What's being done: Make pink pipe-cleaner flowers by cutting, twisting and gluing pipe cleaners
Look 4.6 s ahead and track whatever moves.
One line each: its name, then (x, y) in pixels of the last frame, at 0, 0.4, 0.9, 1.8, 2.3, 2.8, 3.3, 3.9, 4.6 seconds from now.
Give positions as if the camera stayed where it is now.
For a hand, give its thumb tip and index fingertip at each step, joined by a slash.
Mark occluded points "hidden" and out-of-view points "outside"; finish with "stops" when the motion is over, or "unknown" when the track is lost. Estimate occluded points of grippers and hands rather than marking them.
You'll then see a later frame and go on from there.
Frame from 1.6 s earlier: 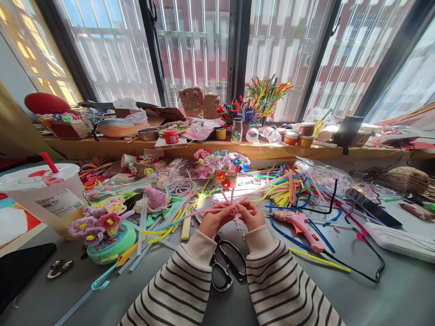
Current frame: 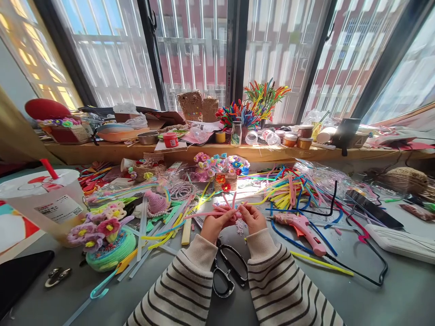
left hand: (237, 211)/(234, 211) (236, 212)/(234, 212) (235, 223)/(233, 224) (229, 213)/(228, 214) (227, 205)/(227, 206) (232, 207)/(231, 208) (235, 210)/(234, 210) (230, 207)/(229, 205) (231, 209)/(230, 207)
right hand: (240, 206)/(239, 210) (240, 207)/(239, 210) (235, 214)/(235, 216) (238, 207)/(239, 208) (232, 212)/(231, 210) (235, 206)/(236, 206) (237, 203)/(238, 205) (236, 206)/(237, 202) (237, 211)/(232, 208)

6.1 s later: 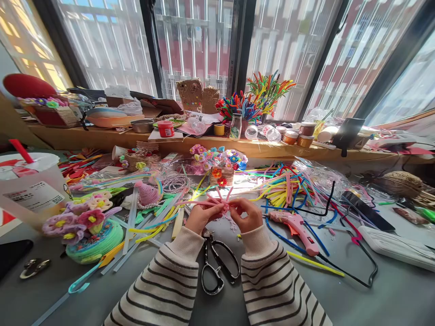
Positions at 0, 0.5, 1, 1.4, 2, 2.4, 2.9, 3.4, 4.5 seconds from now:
right hand: (231, 208)/(227, 205) (232, 206)/(227, 202) (231, 208)/(224, 205) (228, 210)/(222, 208) (228, 206)/(228, 210) (229, 206)/(228, 211) (229, 205)/(227, 211) (229, 206)/(227, 210) (228, 211)/(229, 216)

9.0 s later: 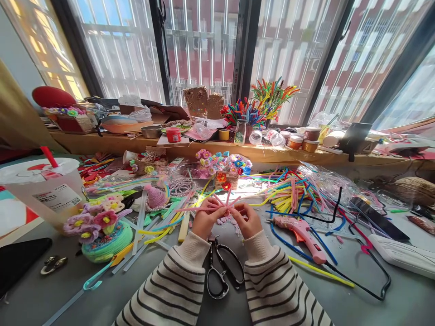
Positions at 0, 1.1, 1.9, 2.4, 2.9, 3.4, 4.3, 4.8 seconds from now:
left hand: (227, 208)/(219, 205) (226, 207)/(219, 205) (228, 209)/(219, 208) (229, 212)/(225, 210) (229, 209)/(218, 206) (229, 209)/(218, 205) (234, 214)/(224, 206) (232, 218)/(225, 210)

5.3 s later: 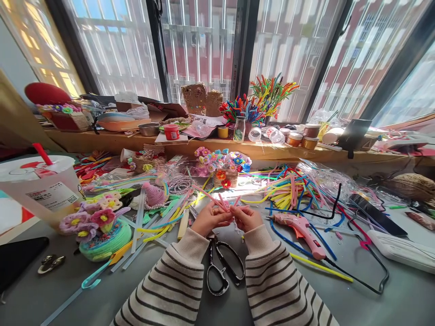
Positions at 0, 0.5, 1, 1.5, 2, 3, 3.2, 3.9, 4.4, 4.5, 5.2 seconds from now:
left hand: (234, 214)/(228, 205) (229, 207)/(228, 207) (229, 207)/(230, 208) (232, 210)/(232, 210) (230, 208)/(228, 209) (226, 205)/(224, 206) (225, 203)/(224, 205) (228, 207)/(225, 204) stops
right hand: (232, 206)/(231, 213) (233, 207)/(233, 205) (234, 206)/(233, 207) (239, 202)/(235, 205) (234, 206)/(236, 204) (233, 211)/(228, 208) (232, 212)/(227, 209) (234, 206)/(232, 209) (232, 206)/(232, 213) (233, 205)/(231, 211) (233, 210)/(229, 210)

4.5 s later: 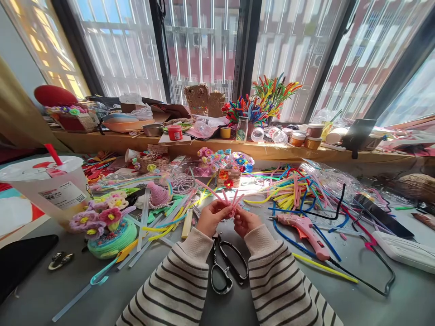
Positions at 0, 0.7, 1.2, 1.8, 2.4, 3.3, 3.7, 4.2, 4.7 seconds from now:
left hand: (233, 208)/(229, 206) (230, 206)/(226, 205) (232, 206)/(229, 204) (232, 208)/(235, 209) (234, 207)/(231, 201) (229, 204)/(222, 202) stops

